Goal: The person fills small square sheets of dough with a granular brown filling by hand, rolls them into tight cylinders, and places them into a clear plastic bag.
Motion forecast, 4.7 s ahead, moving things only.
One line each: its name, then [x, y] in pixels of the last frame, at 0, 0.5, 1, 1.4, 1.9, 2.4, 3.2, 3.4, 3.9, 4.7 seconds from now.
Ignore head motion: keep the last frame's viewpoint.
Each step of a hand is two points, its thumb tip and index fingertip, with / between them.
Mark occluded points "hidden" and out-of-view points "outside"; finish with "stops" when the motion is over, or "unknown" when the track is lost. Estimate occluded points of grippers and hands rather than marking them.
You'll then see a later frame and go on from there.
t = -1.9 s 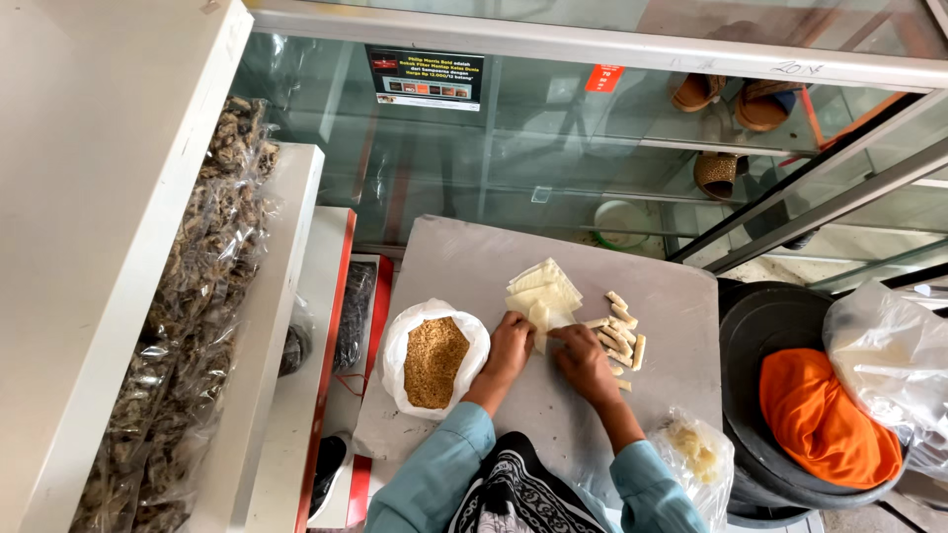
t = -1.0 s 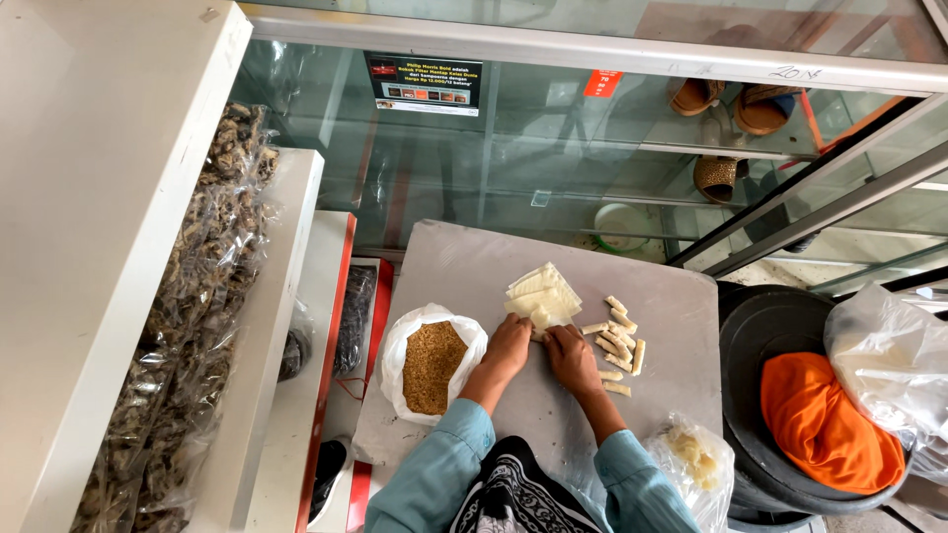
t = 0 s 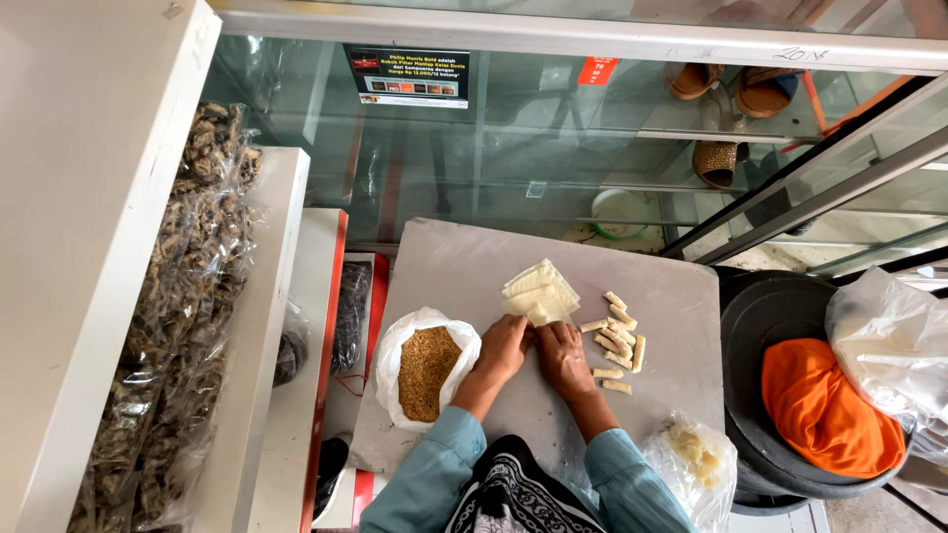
thin pale dough wrapper: [541, 306] [536, 332] [538, 331] [535, 330] [536, 327] [539, 324] [534, 328] [529, 332] [538, 339] [541, 344]
left hand: [525, 338]/[527, 324] [515, 363]/[523, 355] [521, 351]/[523, 349] [526, 349]/[525, 346] [526, 343]/[524, 339] [527, 340]/[523, 342] [526, 347]/[520, 314] [527, 348]/[520, 315] [517, 333]/[517, 319] [518, 339]/[519, 322]
right hand: [535, 339]/[535, 329] [536, 365]/[536, 357] [538, 362]/[540, 356] [540, 354]/[539, 347] [538, 348]/[537, 344] [539, 347]/[541, 341] [543, 352]/[543, 320] [545, 351]/[545, 317] [565, 345]/[547, 314] [546, 327]/[552, 316]

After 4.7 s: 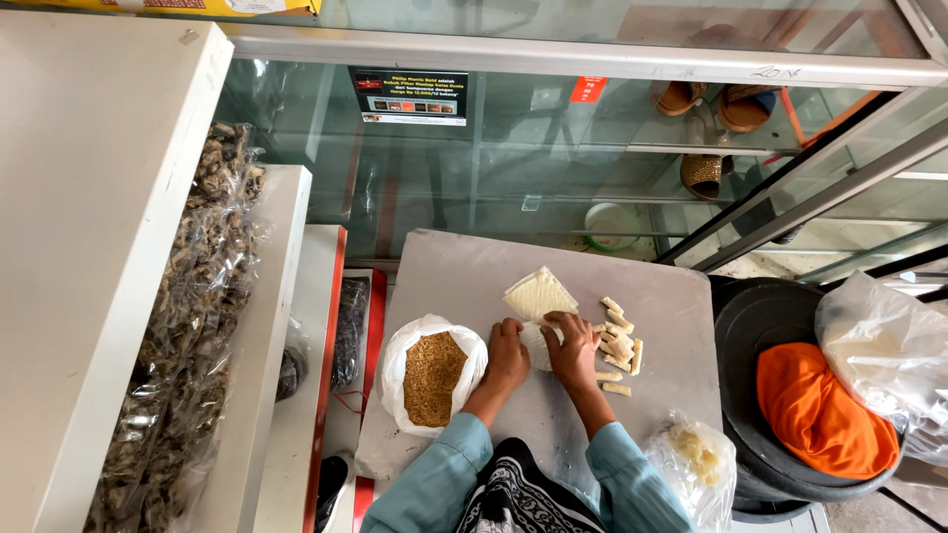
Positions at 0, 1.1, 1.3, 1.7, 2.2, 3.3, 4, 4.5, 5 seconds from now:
thin pale dough wrapper: [539, 345] [537, 368] stops
left hand: [517, 344]/[517, 327] [530, 356]/[518, 343] [527, 356]/[510, 329] [525, 360]/[507, 336] [525, 360]/[510, 336] [509, 360]/[500, 343] [508, 364]/[495, 347] [514, 361]/[503, 340] [512, 360]/[501, 337]
right hand: [544, 331]/[549, 319] [435, 404]/[439, 379] [436, 406]/[445, 380] [441, 399]/[440, 395] [447, 367]/[449, 365] [563, 373]/[553, 343] [462, 395]/[460, 390] [482, 357]/[484, 353] [544, 345]/[543, 341]

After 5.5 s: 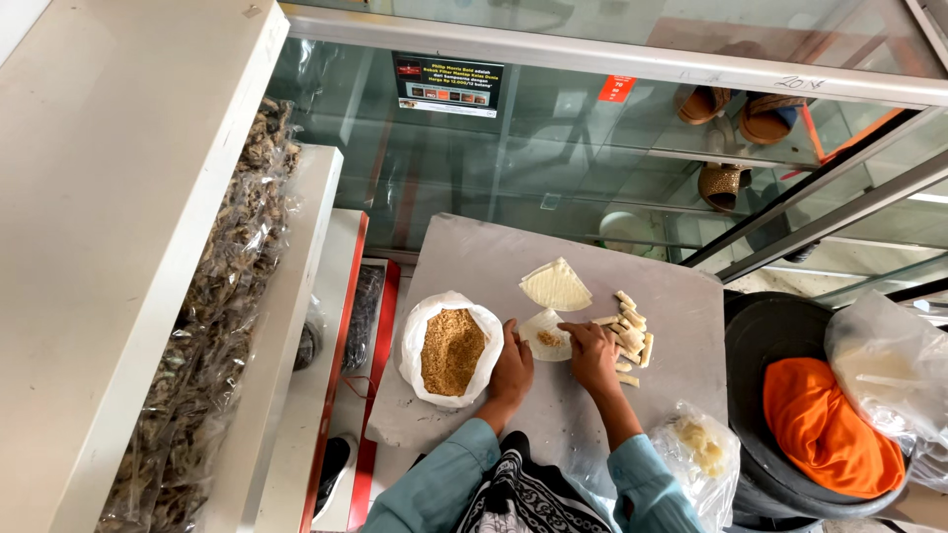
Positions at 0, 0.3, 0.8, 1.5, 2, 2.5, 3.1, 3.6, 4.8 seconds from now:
thin pale dough wrapper: [547, 336] [554, 340] [561, 332] [557, 322] [555, 324] [549, 321] [548, 324] [547, 318] [551, 317]
left hand: [527, 344]/[513, 321] [530, 340]/[523, 329] [544, 344]/[545, 338] [548, 347]/[553, 337] [548, 341]/[547, 327] [537, 339]/[531, 322] [536, 339]/[540, 334] [535, 357]/[538, 337] [535, 329]/[531, 324]
right hand: [572, 337]/[564, 327] [579, 353]/[588, 345] [575, 341]/[579, 339] [569, 338]/[572, 332] [560, 337]/[562, 331] [549, 336]/[554, 331] [556, 350]/[549, 337] [551, 353]/[545, 338] [547, 337]/[550, 331]

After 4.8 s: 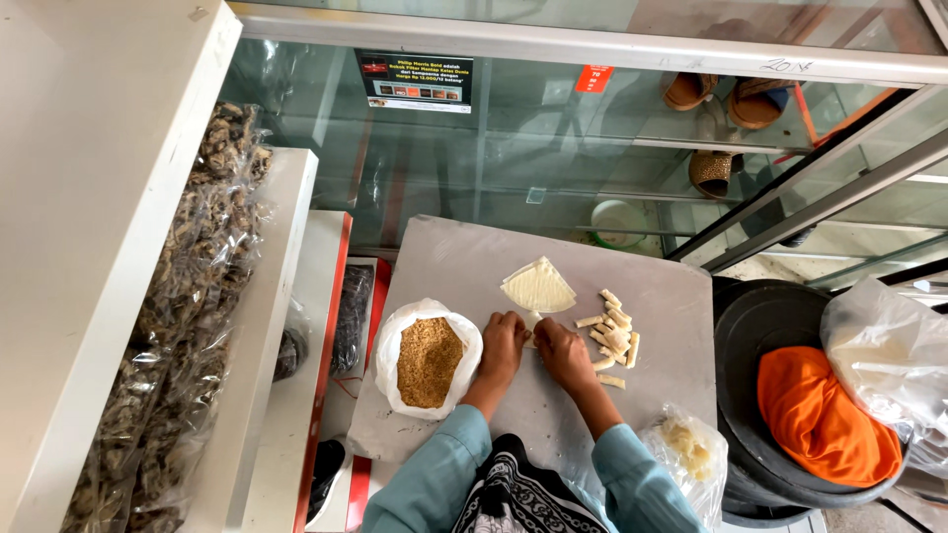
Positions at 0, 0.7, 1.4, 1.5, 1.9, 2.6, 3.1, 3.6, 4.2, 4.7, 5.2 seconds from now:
left hand: [524, 331]/[520, 326] [522, 331]/[523, 331] [525, 330]/[522, 330] [524, 330]/[521, 331] [521, 330]/[522, 326] [521, 331]/[520, 331] [526, 331]/[524, 329] [527, 329]/[528, 325] [507, 319]/[511, 312] [506, 326]/[511, 317] [508, 327]/[508, 314]
right hand: [537, 339]/[539, 333] [534, 340]/[537, 333] [537, 339]/[538, 332] [536, 339]/[540, 335] [538, 341]/[538, 327] [535, 347]/[537, 338] [537, 343]/[539, 330] [545, 346]/[543, 327] [542, 365]/[544, 330] [536, 356]/[538, 324] [537, 335]/[536, 320]

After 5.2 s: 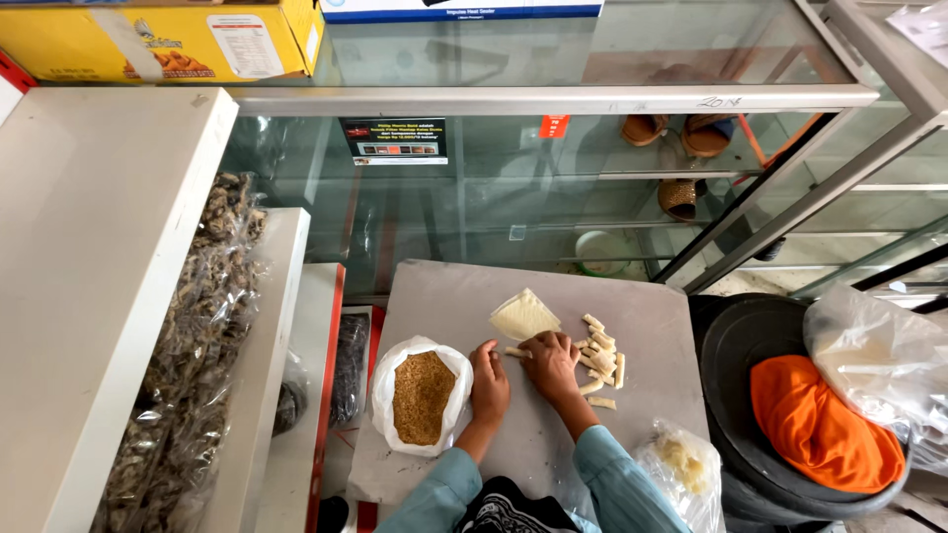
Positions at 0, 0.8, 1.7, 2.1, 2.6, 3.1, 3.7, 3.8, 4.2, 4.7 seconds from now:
thin pale dough wrapper: hidden [532, 321] [522, 376] [524, 388] stops
left hand: [495, 355]/[494, 342] [511, 332]/[501, 326] [509, 382]/[500, 372] [502, 398]/[490, 385] [500, 396]/[487, 382] [501, 390]/[495, 384] [499, 388]/[494, 383] [500, 388]/[495, 382] [503, 387]/[498, 379] [506, 395]/[500, 386]
right hand: [524, 361]/[522, 346] [635, 388]/[638, 379] [534, 337]/[532, 311] [428, 431]/[439, 397] [436, 406]/[435, 400] [520, 378]/[522, 376] [555, 405]/[546, 378] [556, 401]/[555, 381] [536, 391]/[539, 376] [466, 403]/[462, 388]

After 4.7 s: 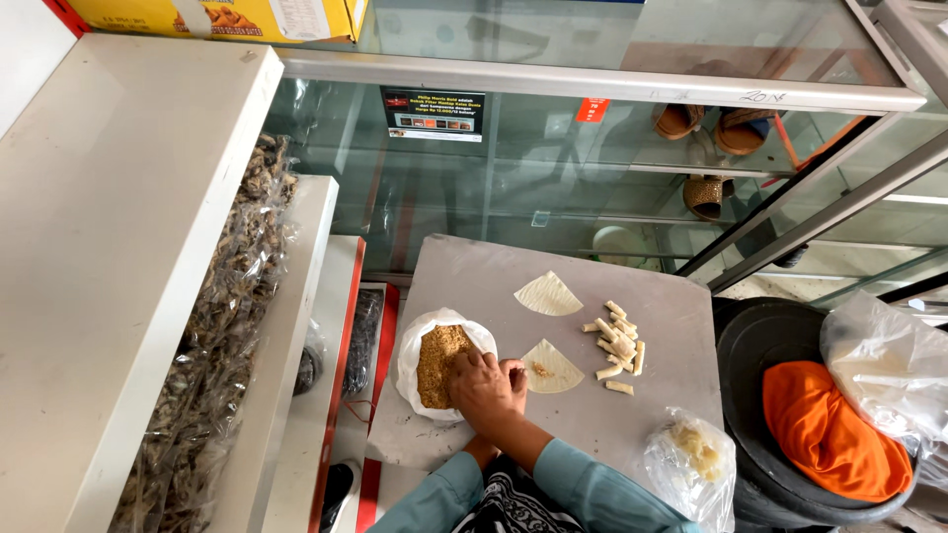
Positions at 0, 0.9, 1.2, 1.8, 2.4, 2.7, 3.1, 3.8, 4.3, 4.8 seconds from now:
small plastic pouch of paste: hidden hidden hidden hidden hidden hidden hidden [528, 393] [519, 419] [511, 411]
left hand: [527, 376]/[521, 367] [524, 373]/[520, 366] [525, 372]/[522, 366] [525, 373]/[522, 367] [524, 373]/[520, 366] [524, 373]/[520, 367] [523, 373]/[520, 366] [540, 394]/[533, 379] [516, 414]/[515, 402] [508, 421]/[505, 398]
right hand: [488, 380]/[485, 366] [535, 361]/[537, 361] [551, 368]/[551, 365] [550, 370]/[552, 366] [558, 381]/[564, 372] [616, 343]/[633, 333] [626, 334]/[639, 331] [578, 392]/[585, 385] [532, 434]/[534, 413] [571, 392]/[574, 380]

